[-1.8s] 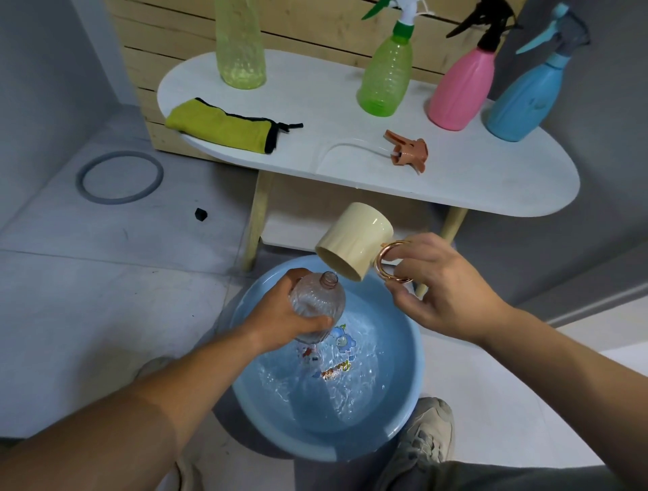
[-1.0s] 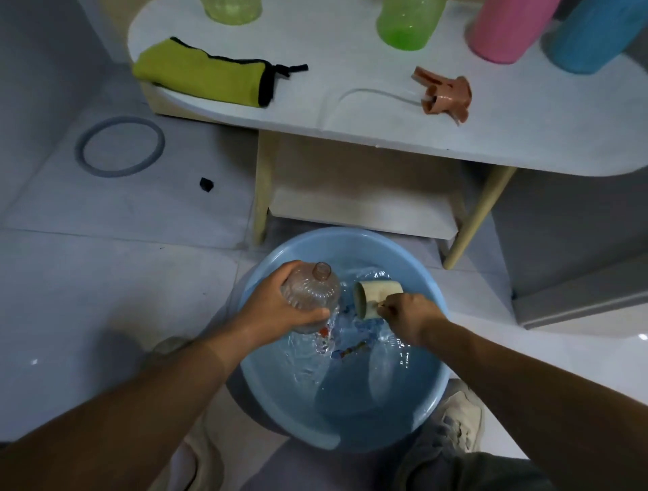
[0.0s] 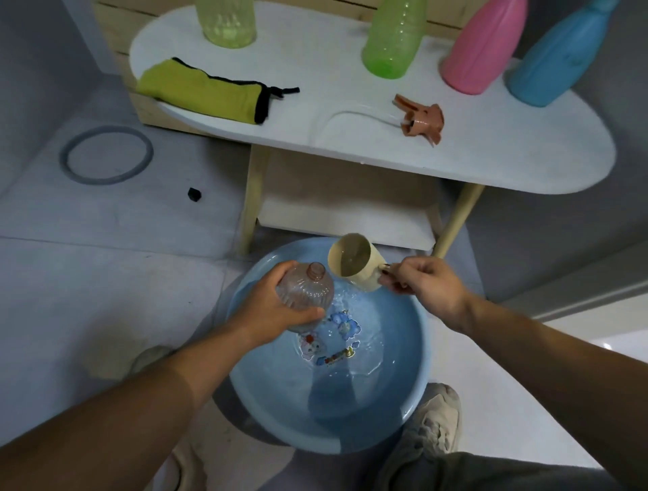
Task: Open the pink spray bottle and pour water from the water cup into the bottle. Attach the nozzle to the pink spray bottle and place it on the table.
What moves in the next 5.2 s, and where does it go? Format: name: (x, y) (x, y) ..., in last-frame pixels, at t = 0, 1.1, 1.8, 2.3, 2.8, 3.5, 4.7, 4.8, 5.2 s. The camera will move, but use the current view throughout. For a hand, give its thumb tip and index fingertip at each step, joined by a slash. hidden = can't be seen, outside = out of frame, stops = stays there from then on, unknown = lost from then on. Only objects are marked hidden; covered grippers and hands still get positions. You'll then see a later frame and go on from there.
clear pink ribbed bottle: (306, 294) (312, 293) (305, 294) (310, 271) (340, 198) (331, 50) (349, 77) (351, 77) (354, 79)
salmon-pink spray nozzle: (422, 120) (422, 120) (422, 120) (422, 120) (422, 120) (415, 112) outside outside outside
cream cup with ring handle: (356, 261) (360, 241) (362, 280) (344, 319) (346, 309) stops
left hand: (321, 313)/(302, 268) (327, 313)/(308, 265) (322, 314)/(299, 267) (324, 294)/(306, 242) (363, 223)/(341, 153) (363, 61)/(330, 9) (374, 87)/(347, 45) (376, 87)/(350, 45) (377, 91)/(352, 48)
right hand: (386, 269)/(390, 286) (396, 261)/(401, 276) (386, 276)/(389, 288) (359, 306)/(363, 321) (392, 207)/(388, 232) (397, 101)/(439, 113) outside outside outside

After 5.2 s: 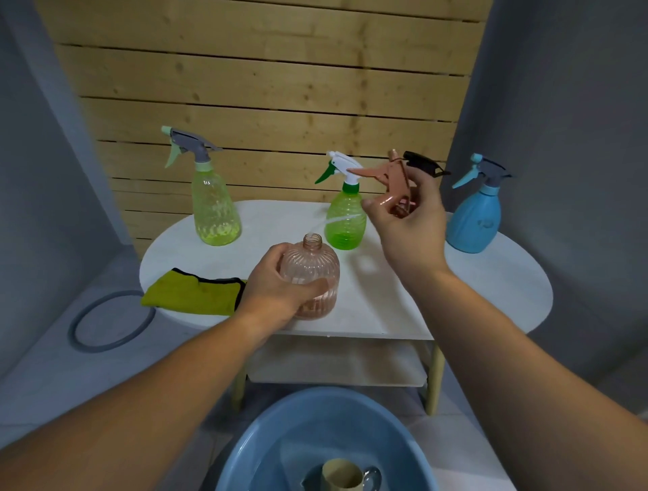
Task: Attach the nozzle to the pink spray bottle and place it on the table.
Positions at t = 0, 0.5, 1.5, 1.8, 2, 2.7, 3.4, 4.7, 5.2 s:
salmon-pink spray nozzle: (394, 180) (317, 211) (316, 215) (317, 216) (317, 217) (317, 216) (315, 213) (316, 218) (318, 218)
left hand: (329, 285)/(306, 256) (343, 286)/(320, 254) (338, 289)/(318, 251) (339, 291)/(314, 251) stops
right hand: (365, 197)/(398, 168) (321, 241)/(322, 194) (315, 245)/(311, 205) (312, 244)/(306, 209) (317, 241)/(307, 210) (318, 240)/(307, 210) (318, 229)/(301, 205) (312, 243)/(311, 222) (304, 256)/(321, 217)

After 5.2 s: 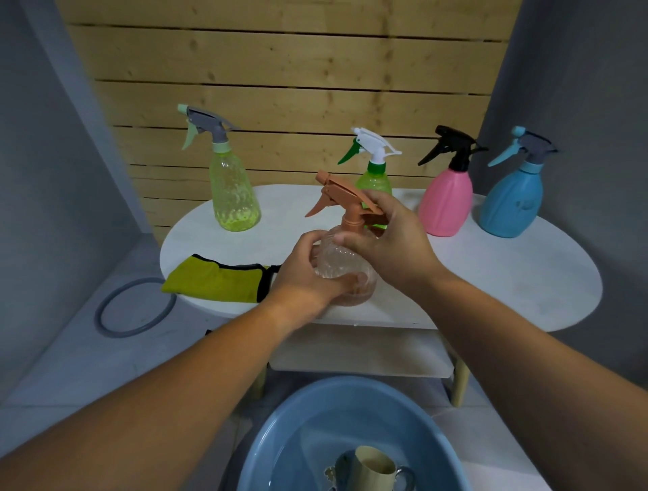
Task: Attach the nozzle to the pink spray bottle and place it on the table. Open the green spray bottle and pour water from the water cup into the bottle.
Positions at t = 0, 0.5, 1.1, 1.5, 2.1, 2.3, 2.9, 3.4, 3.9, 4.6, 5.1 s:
clear pink ribbed bottle: (346, 265) (347, 265) (304, 205) (305, 209) (303, 207) stops
salmon-pink spray nozzle: (346, 197) (345, 195) (292, 140) (293, 150) stops
green ribbed bottle: (375, 192) (375, 192) (375, 192) (375, 192) (375, 192) (375, 192) (368, 204) (380, 280) (368, 325) (361, 332) (361, 334)
white and green spray nozzle: (373, 147) (373, 147) (373, 147) (373, 147) (373, 147) (373, 147) (381, 143) (404, 175) (398, 208) (388, 226) (383, 227)
left hand: (365, 277)/(336, 235) (366, 285)/(338, 238) (311, 208)/(290, 183) (312, 212)/(292, 187) (313, 211)/(283, 196) (350, 207)/(336, 193) (383, 214)/(365, 188) (426, 304)/(380, 237) (382, 331)/(365, 293) (383, 327)/(365, 302) (400, 347)/(370, 302)
right hand: (331, 239)/(348, 198) (355, 226)/(356, 230) (305, 163)/(297, 173) (308, 174)/(304, 178) (348, 180)/(343, 194) (383, 170)/(396, 173) (370, 159)/(377, 160) (391, 202)/(392, 204) (398, 241)/(383, 239) (388, 253)/(376, 251) (382, 255)/(371, 252)

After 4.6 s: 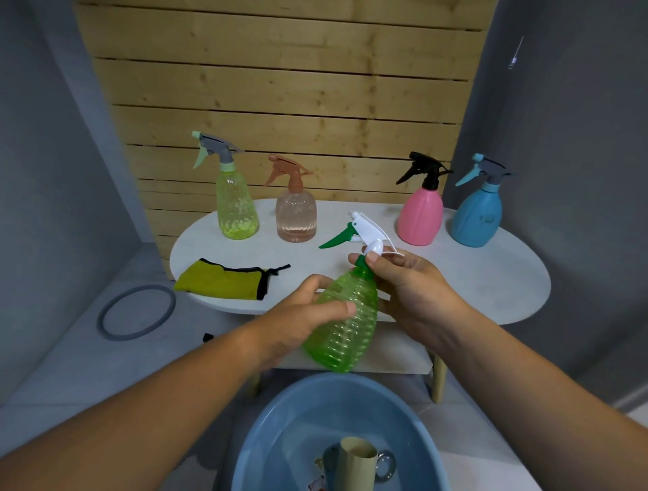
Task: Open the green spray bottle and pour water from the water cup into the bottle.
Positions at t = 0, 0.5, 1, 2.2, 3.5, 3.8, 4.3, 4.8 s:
cream cup with ring handle: (356, 466) (356, 466) (356, 466) (356, 466) (342, 462) (337, 442) (345, 426) (344, 437)
green ribbed bottle: (343, 319) (342, 320) (333, 327) (310, 349) (309, 469) (303, 466) (300, 463) (296, 470)
white and green spray nozzle: (368, 235) (364, 236) (370, 233) (385, 277) stops
left hand: (358, 311)/(347, 296) (371, 325)/(350, 296) (343, 319)/(342, 306) (330, 344)/(316, 329) (318, 480)/(306, 452) (314, 474)/(300, 447) (314, 470)/(298, 438) (313, 478)/(299, 451)
right hand: (364, 256)/(356, 254) (360, 257)/(352, 256) (364, 255)/(361, 253) (390, 258)/(401, 261) (346, 472)/(373, 482) (359, 450)/(362, 458) (363, 445)/(363, 439) (369, 468)/(364, 455)

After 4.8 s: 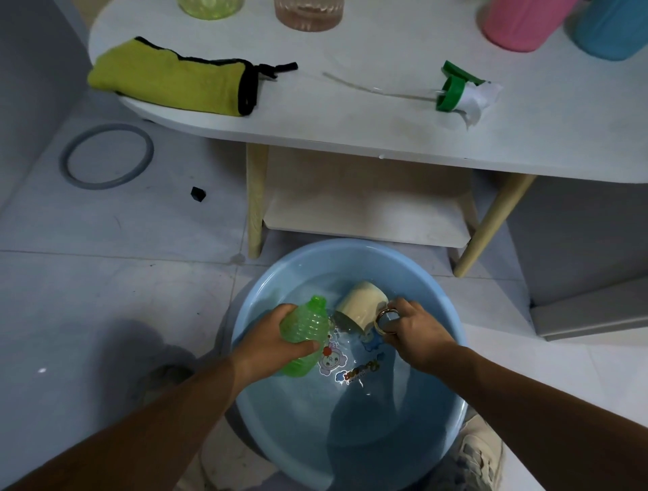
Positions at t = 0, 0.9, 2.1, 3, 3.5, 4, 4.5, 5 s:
cream cup with ring handle: (360, 308) (382, 312) hidden hidden hidden hidden hidden hidden
green ribbed bottle: (303, 336) (292, 283) (329, 277) (340, 284) (341, 287) (342, 291) stops
left hand: (323, 347)/(306, 317) (309, 305)/(294, 262) (360, 316)/(336, 227) (379, 333)/(350, 236) (374, 329)/(350, 239) (381, 337)/(353, 242) (375, 326)/(349, 245) (380, 336)/(350, 247)
right hand: (382, 335)/(376, 322) (435, 310)/(433, 322) outside outside outside outside unknown

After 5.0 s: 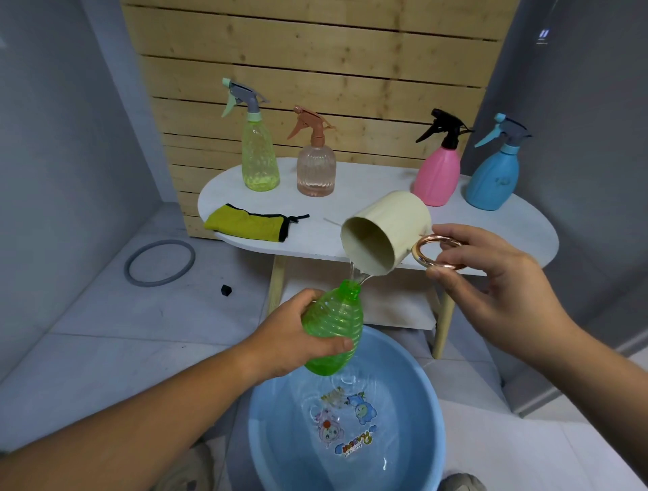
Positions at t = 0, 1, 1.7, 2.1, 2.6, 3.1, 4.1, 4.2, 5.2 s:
cream cup with ring handle: (386, 233) (374, 246) (365, 382) (364, 381) (350, 388) (346, 358) (390, 257) stops
green ribbed bottle: (332, 328) (330, 325) (308, 349) (305, 355) (308, 354) (304, 337) (337, 319) (338, 320) (342, 325)
left hand: (351, 347)/(336, 307) (350, 342)/(333, 304) (324, 368)/(311, 328) (315, 372)/(305, 337) (321, 370)/(310, 334) (319, 354)/(306, 319) (358, 337)/(341, 296) (359, 337)/(343, 297) (361, 343)/(345, 300)
right hand: (435, 270)/(427, 273) (419, 273)/(412, 280) (369, 382)/(381, 397) (374, 397)/(375, 400) (361, 400)/(363, 413) (373, 365)/(375, 373) (445, 266)/(436, 281) (445, 264)/(435, 276) (439, 265)/(433, 272)

